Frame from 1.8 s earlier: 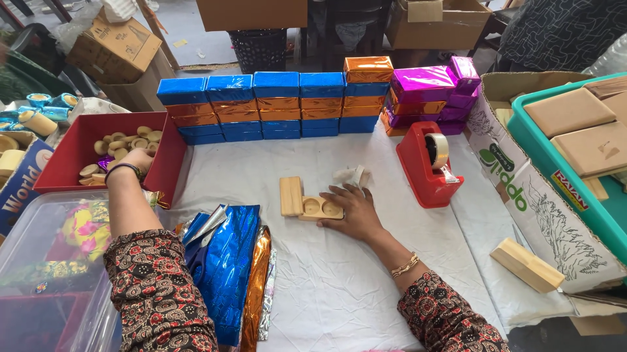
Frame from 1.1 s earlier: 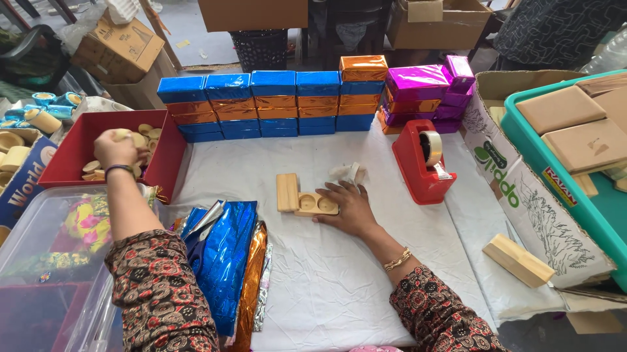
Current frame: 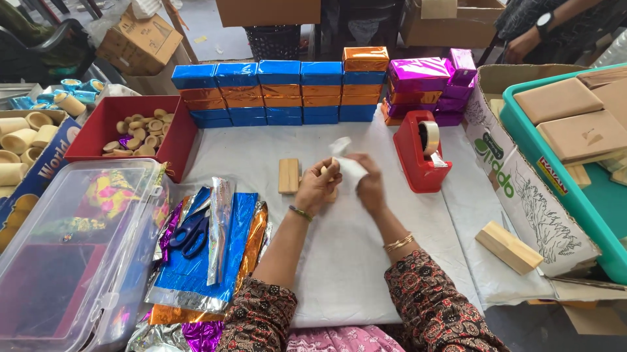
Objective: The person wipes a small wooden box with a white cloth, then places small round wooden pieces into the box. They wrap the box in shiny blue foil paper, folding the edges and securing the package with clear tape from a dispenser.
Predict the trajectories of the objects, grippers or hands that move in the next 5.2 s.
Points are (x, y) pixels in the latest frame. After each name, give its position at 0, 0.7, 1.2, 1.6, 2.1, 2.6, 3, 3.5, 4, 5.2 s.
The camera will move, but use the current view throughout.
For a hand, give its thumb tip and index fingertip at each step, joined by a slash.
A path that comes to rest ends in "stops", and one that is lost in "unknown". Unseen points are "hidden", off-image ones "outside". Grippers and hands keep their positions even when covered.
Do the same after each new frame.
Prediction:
white cloth: (348, 163) (347, 179) (347, 180) (339, 174) (364, 165) (362, 166) (326, 179) (321, 174) (320, 170) (338, 174)
small round wooden piece: (326, 171) (336, 170) (335, 169) (324, 172) (324, 182) (327, 188) hidden hidden hidden hidden
left hand: (334, 163)/(339, 160) (347, 177)/(336, 157) (347, 175)/(337, 157) (341, 168)/(336, 159) (328, 179)/(327, 170) (329, 187)/(327, 182) (315, 160)/(331, 155) (305, 157)/(321, 153) (308, 160)/(325, 152) (327, 163)/(338, 158)
right hand: (360, 164)/(351, 154) (346, 172)/(338, 165) (347, 169)/(338, 164) (346, 174)/(340, 163) (376, 156)/(369, 153) (374, 157)/(368, 154) (332, 183)/(324, 175) (325, 185)/(320, 173) (325, 179)/(320, 162) (338, 177)/(335, 163)

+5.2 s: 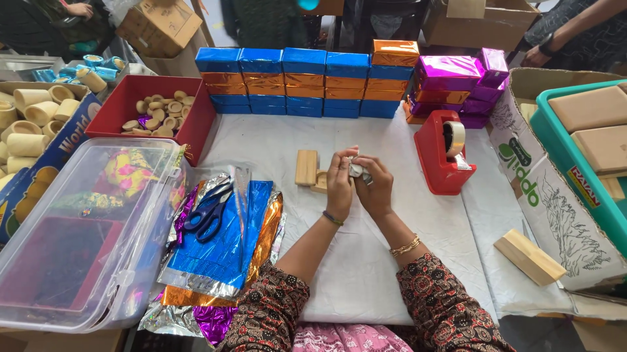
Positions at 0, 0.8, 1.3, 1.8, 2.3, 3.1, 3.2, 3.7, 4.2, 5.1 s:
small wooden box with swivel lid: (310, 171) (310, 171) (310, 171) (310, 171) (310, 171) (310, 171) (310, 171) (310, 171) (310, 171) (338, 183)
white cloth: (356, 169) (348, 167) (344, 179) (346, 175) (344, 179) (345, 177) (351, 173) (360, 167) (367, 170) (357, 183)
small round wooden piece: hidden hidden (339, 169) hidden hidden (342, 171) (346, 172) (342, 169) (326, 175) hidden
left hand: (343, 157)/(356, 153) (338, 157)/(356, 152) (333, 154)/(334, 134) (336, 165)/(336, 147) (334, 149)/(324, 132) (337, 154)/(357, 147) (339, 157)/(348, 138) (354, 159)/(357, 153) (332, 175)/(327, 169) (337, 198)/(337, 176)
right hand: (355, 172)/(353, 158) (359, 173)/(352, 164) (349, 180)/(345, 170) (345, 177)/(343, 169) (351, 181)/(345, 171) (352, 177)/(343, 160) (349, 177)/(345, 164) (360, 168)/(356, 156) (362, 167)/(364, 160) (346, 200)/(352, 176)

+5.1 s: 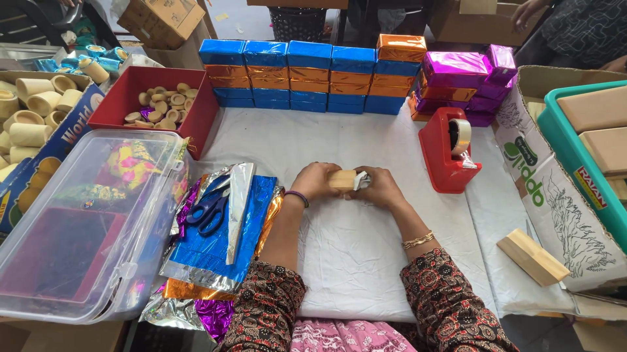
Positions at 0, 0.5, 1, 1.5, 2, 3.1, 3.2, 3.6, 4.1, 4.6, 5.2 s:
small wooden box with swivel lid: (342, 181) (335, 186) (335, 186) (335, 186) (335, 186) (335, 186) (335, 186) (335, 186) (350, 182) (433, 145) (409, 163)
white cloth: (362, 181) (431, 176) (428, 176) (414, 167) stops
blue foil sheet with silver back: (223, 230) (223, 230) (226, 225) (229, 220) (221, 223) (229, 217) (226, 218) (195, 154) (307, 190) (376, 162) (377, 163)
left hand: (339, 196)/(339, 173) (309, 157)/(293, 143) (242, 210)/(228, 210) (253, 205)/(248, 207) (244, 202)/(240, 203) (199, 186)/(198, 187) (192, 184)/(195, 185) (216, 162)/(223, 165) (343, 194)/(335, 183) (367, 180)/(383, 151) (372, 168)/(386, 145)
right hand: (347, 197)/(354, 173) (387, 161)/(402, 142) (382, 160)/(388, 152) (324, 186)/(325, 176) (252, 221)/(236, 201) (253, 236)/(251, 214) (252, 236)/(246, 205) (251, 233)/(244, 215) (343, 194)/(345, 166) (430, 141)/(420, 139) (414, 168)/(388, 151)

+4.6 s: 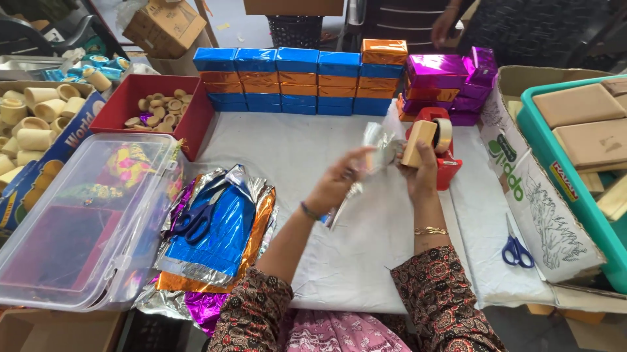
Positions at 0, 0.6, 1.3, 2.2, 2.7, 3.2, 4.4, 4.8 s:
small wooden box with swivel lid: (418, 144) (393, 161) (382, 153) (336, 163) (334, 169) stops
blue foil sheet with silver back: (364, 161) (364, 162) (343, 163) (335, 180) (334, 176) (336, 175) (337, 166) (339, 166)
left hand: (358, 179)/(372, 151) (360, 167)/(373, 145) (330, 166)/(337, 151) (316, 167)/(324, 152) (330, 186)/(329, 162) (333, 189)/(328, 155) (326, 169)/(323, 164) (335, 169)/(330, 153)
right hand: (420, 141)/(412, 139) (404, 167)/(379, 152) (387, 155)/(376, 144) (333, 182)/(344, 149) (343, 197)/(348, 142) (354, 195)/(353, 160) (351, 171)/(354, 163) (352, 170)/(355, 162)

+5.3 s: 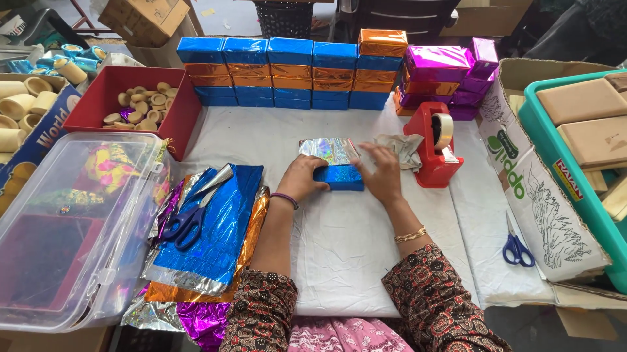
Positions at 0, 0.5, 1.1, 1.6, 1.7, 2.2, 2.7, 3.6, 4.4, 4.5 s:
piece of clear tape: hidden hidden hidden hidden hidden (454, 152) (454, 151) (370, 167) (336, 163) (336, 164)
right hand: (353, 161)/(360, 146) (342, 202)/(343, 169) (347, 199)/(347, 169) (377, 158)/(381, 147) (432, 133)/(431, 134) (458, 155)/(459, 155) (464, 154)/(463, 152) (370, 172)/(371, 167) (339, 164)/(330, 147) (338, 164)/(330, 147)

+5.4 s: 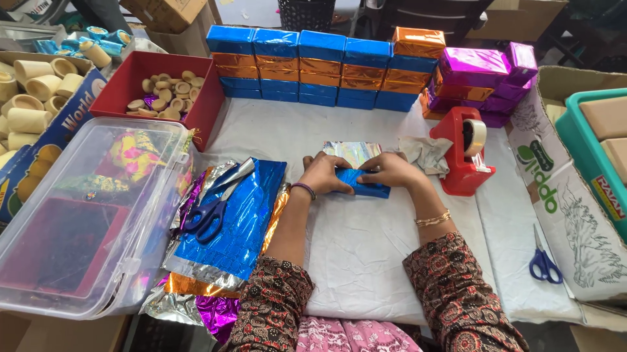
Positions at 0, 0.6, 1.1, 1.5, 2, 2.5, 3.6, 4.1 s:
small wooden box with swivel lid: (360, 182) (353, 179) (359, 181) (367, 179) (365, 165) stops
blue foil sheet with silver back: (357, 172) (352, 169) (359, 181) (367, 179) (365, 165) stops
left hand: (352, 197)/(349, 171) (331, 153)/(320, 122) (334, 185)/(339, 179) (344, 185)/(352, 175) (349, 162)/(349, 157) (347, 165)/(348, 155) (354, 165)/(353, 156) (354, 164)/(352, 156)
right hand: (360, 183)/(363, 172) (374, 155)/(376, 146) (382, 189)/(381, 183) (380, 193)/(378, 182) (379, 165)/(379, 156) (362, 170)/(367, 141) (489, 147)/(492, 146) (490, 156)/(489, 160)

